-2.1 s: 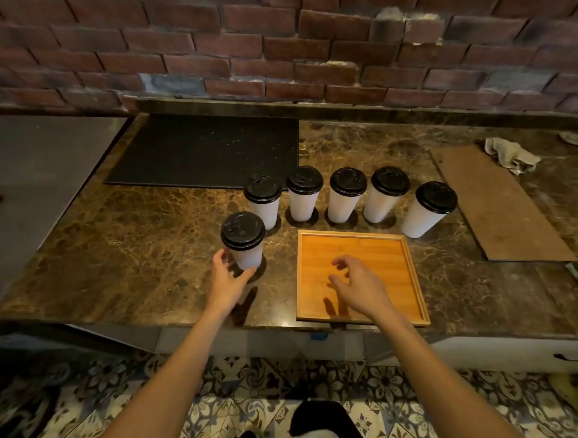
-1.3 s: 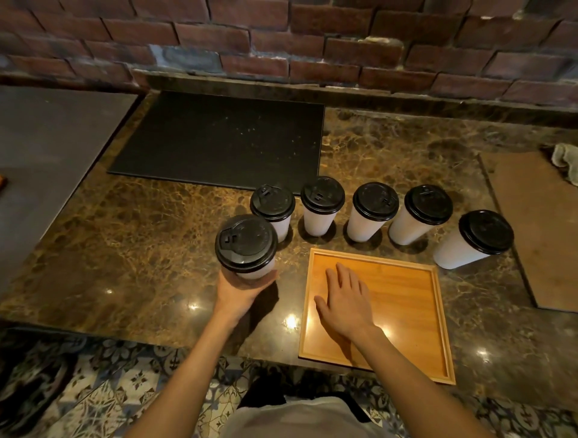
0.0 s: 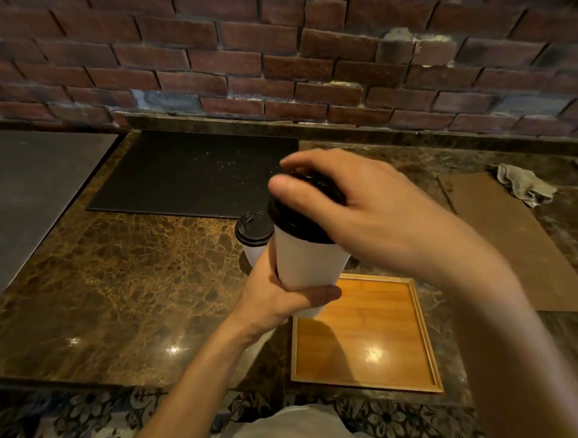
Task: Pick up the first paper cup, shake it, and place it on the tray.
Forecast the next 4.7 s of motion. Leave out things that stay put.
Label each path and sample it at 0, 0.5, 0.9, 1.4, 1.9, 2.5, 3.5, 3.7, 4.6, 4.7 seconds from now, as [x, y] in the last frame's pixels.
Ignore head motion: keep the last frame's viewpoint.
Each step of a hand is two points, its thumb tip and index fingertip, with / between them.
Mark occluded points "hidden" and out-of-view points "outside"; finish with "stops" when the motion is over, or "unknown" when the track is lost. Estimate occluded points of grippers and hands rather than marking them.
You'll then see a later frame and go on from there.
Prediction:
white paper cup with black lid: [310, 247] [321, 261] [328, 239] [329, 229] [327, 215] [319, 215] [334, 215] [321, 207] [356, 218] [356, 222]
left hand: [336, 292]/[316, 230] [341, 310]/[339, 241] [357, 287]/[328, 211] [367, 257]/[323, 203] [366, 246]/[324, 195] [353, 250]/[313, 178] [373, 264]/[341, 191] [360, 239]/[322, 171] [365, 284]/[359, 236] [367, 287]/[362, 240]
right hand: [273, 183]/[275, 151] [294, 214]/[265, 197] [280, 187]/[274, 177] [295, 157]/[308, 160] [280, 161]/[290, 146] [279, 153]/[272, 135] [279, 130]/[284, 114] [336, 158]/[353, 87] [324, 239]/[358, 183] [322, 240]/[357, 186]

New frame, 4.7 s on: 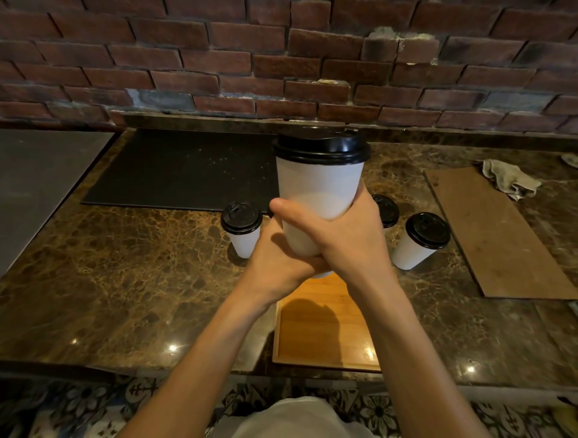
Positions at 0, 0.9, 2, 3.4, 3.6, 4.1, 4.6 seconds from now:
white paper cup with black lid: [317, 197] [324, 210] [322, 196] [323, 199] [328, 206] [323, 200] [326, 197]
left hand: [332, 262]/[327, 218] [340, 270]/[337, 220] [334, 264]/[329, 210] [338, 261]/[332, 212] [342, 271]/[352, 221] [343, 260]/[344, 215] [340, 256]/[330, 214]
right hand: [276, 207]/[319, 165] [303, 234]/[303, 186] [287, 219]/[310, 157] [294, 224]/[302, 172] [312, 224]/[304, 174] [295, 226]/[305, 170] [294, 210]/[318, 162]

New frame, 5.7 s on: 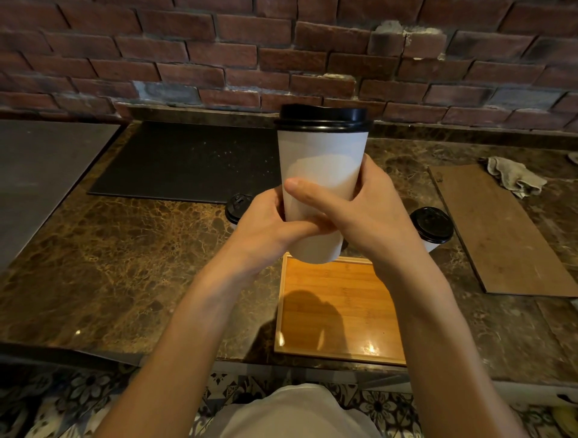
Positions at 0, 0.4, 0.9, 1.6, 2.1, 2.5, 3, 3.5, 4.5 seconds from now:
left hand: [332, 225]/[325, 195] [339, 228]/[332, 191] [342, 234]/[346, 191] [341, 233]/[330, 200] [343, 235]/[344, 193] [341, 238]/[337, 200] [344, 234]/[334, 201] [347, 237]/[354, 193] [344, 234]/[333, 194]
right hand: [287, 182]/[324, 149] [299, 185]/[322, 144] [314, 196]/[317, 156] [289, 187]/[325, 145] [313, 189]/[312, 158] [299, 188]/[313, 152] [290, 185]/[326, 149] [314, 188]/[310, 158] [294, 187]/[324, 145]

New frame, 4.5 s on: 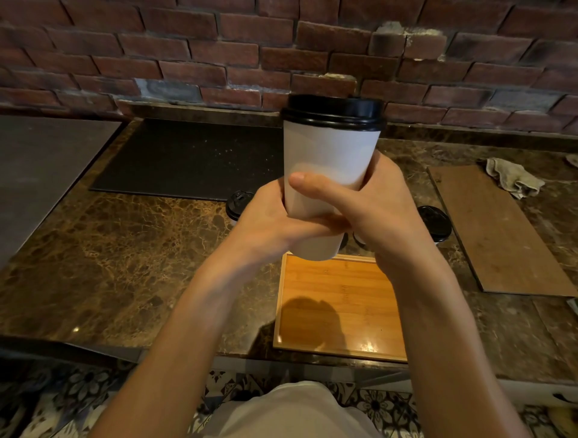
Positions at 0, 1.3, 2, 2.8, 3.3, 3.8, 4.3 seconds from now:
left hand: [343, 227]/[333, 189] [338, 228]/[330, 190] [338, 235]/[341, 178] [337, 224]/[320, 184] [346, 229]/[333, 181] [343, 236]/[344, 190] [333, 223]/[325, 192]
right hand: [295, 180]/[325, 141] [294, 185]/[318, 146] [316, 188]/[309, 145] [286, 176]/[324, 142] [309, 181]/[322, 142] [307, 196]/[312, 151] [283, 178]/[327, 137]

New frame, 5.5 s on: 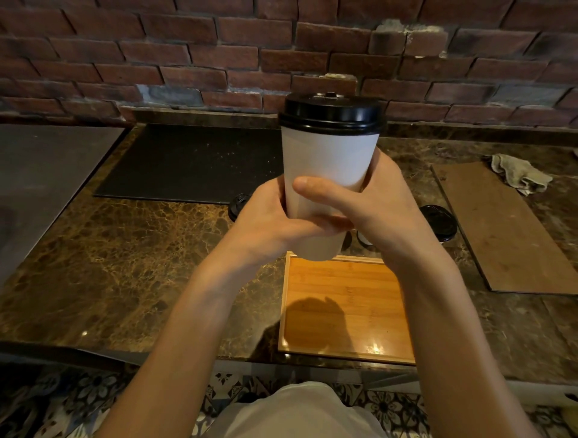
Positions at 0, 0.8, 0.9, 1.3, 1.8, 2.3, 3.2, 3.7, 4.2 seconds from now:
white paper cup with black lid: [326, 174] [331, 172] [330, 175] [316, 172] [308, 172] [317, 175] [315, 175] [327, 173] [319, 175]
left hand: [341, 227]/[332, 183] [345, 231]/[343, 180] [349, 237]/[348, 180] [330, 228]/[324, 185] [323, 225]/[317, 189] [335, 237]/[331, 186] [331, 218]/[326, 192] [343, 231]/[332, 185] [335, 231]/[328, 188]
right hand: [298, 182]/[323, 136] [307, 185]/[321, 135] [304, 190]/[318, 137] [291, 181]/[314, 134] [271, 180]/[321, 134] [289, 191]/[312, 142] [275, 183]/[325, 137] [301, 179]/[323, 137] [290, 187]/[314, 141]

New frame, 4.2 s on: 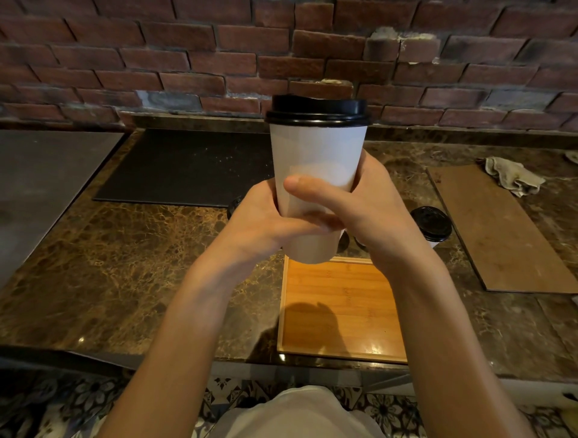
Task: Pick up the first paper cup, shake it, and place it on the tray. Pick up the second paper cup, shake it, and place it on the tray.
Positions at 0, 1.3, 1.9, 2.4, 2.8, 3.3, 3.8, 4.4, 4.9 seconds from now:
white paper cup with black lid: [315, 175] [344, 183] [335, 265] [326, 265] [313, 252] [306, 249] stops
white paper cup with black lid: [234, 210] [234, 210] [234, 210] [234, 210] [234, 210] [234, 210] [234, 210] [231, 202] [228, 165]
left hand: [331, 228]/[324, 187] [297, 254]/[284, 201] [264, 287]/[253, 266] [263, 287]/[254, 267] [262, 287]/[254, 267] [262, 285]/[254, 266] [263, 293]/[251, 269] [267, 303]/[252, 280] [263, 292]/[250, 270]
right hand: [287, 186]/[310, 143] [313, 208]/[354, 156] [309, 279]/[342, 249] [303, 275]/[333, 248] [290, 261]/[319, 236] [284, 264]/[329, 231] [217, 222]/[257, 191] [229, 232]/[265, 220] [221, 210]/[256, 190]

